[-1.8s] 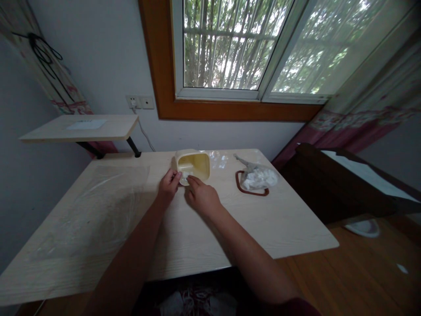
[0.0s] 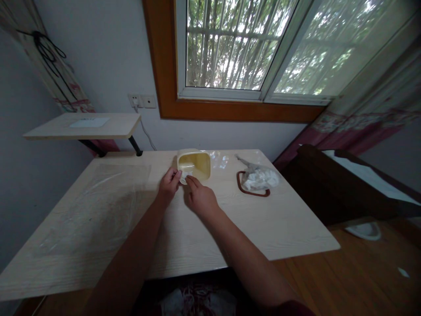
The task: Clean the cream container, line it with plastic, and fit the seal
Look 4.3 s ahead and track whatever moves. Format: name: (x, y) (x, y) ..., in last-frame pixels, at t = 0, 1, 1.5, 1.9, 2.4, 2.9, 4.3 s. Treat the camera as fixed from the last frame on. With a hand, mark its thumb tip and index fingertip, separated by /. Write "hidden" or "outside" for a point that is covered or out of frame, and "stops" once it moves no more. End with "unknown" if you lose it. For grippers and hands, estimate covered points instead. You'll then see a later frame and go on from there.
small white wipe: (184, 179) (198, 173) (197, 173) (187, 178) hidden hidden hidden
right hand: (191, 192)/(187, 177) (200, 188)/(198, 176) (200, 187)/(197, 176) (192, 187)/(190, 183) (188, 177)/(190, 179) (180, 178)/(184, 176) unknown

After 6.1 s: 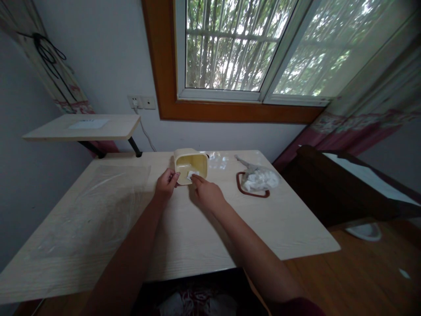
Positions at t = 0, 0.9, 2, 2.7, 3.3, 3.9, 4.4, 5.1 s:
small white wipe: (193, 175) (182, 178) (193, 174) (188, 175) (177, 178) (188, 175) stops
right hand: (197, 189)/(191, 177) (192, 194)/(186, 179) (196, 185)/(193, 176) (189, 186)/(187, 178) (179, 189)/(178, 180) (186, 186)/(188, 178) stops

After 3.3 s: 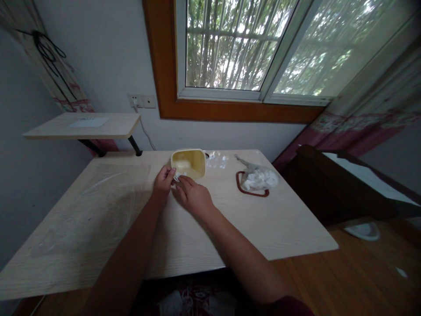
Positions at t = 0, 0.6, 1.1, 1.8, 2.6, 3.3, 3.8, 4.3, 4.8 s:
small white wipe: (177, 176) (188, 174) (192, 174) (191, 174) (181, 178) (192, 173) (199, 171) (198, 170) (195, 175)
right hand: (179, 187)/(178, 178) (186, 185)/(188, 177) (190, 183)/(191, 177) (188, 184)/(191, 176) (184, 188)/(184, 178) (189, 184)/(190, 176) (198, 178)/(196, 177) (198, 177)/(197, 176) (193, 182)/(194, 181)

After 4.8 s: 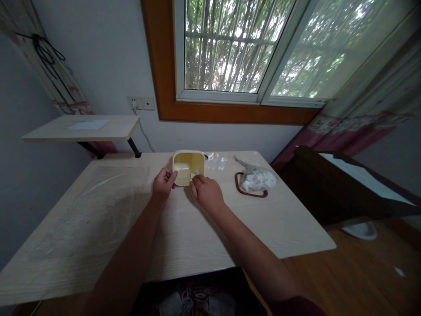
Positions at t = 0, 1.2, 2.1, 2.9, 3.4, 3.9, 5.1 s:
small white wipe: (194, 176) (180, 182) (179, 182) (180, 181) (186, 180) (197, 179) (180, 181)
right hand: (192, 183)/(193, 183) (186, 194)/(181, 180) (186, 194)/(180, 181) (189, 194)/(183, 181) (194, 195)/(188, 181) (203, 195)/(197, 181) (194, 197)/(182, 181)

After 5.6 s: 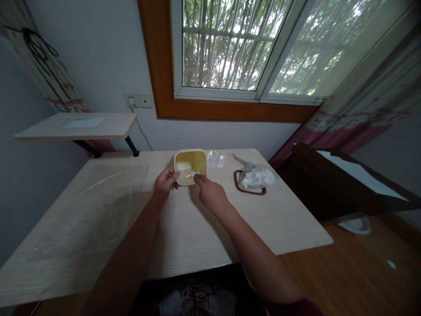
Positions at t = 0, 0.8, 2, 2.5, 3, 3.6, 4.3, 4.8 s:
small white wipe: (194, 174) (193, 176) (190, 174) (180, 179) (180, 177) (193, 172) stops
right hand: (203, 190)/(194, 177) (201, 191)/(193, 179) (192, 185)/(190, 184) (187, 188)/(182, 179) (184, 185)/(182, 180) (195, 183)/(193, 180) (194, 185)/(191, 174) (197, 185)/(193, 173)

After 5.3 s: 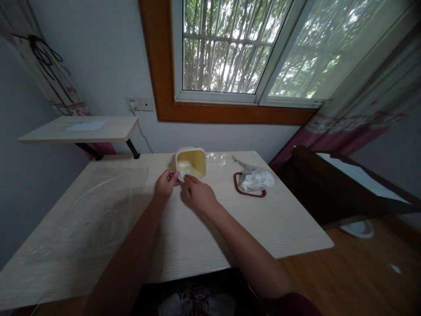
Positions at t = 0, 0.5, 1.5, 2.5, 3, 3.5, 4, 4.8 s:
small white wipe: (182, 176) (184, 175) hidden hidden hidden (192, 179) (184, 180) (183, 179)

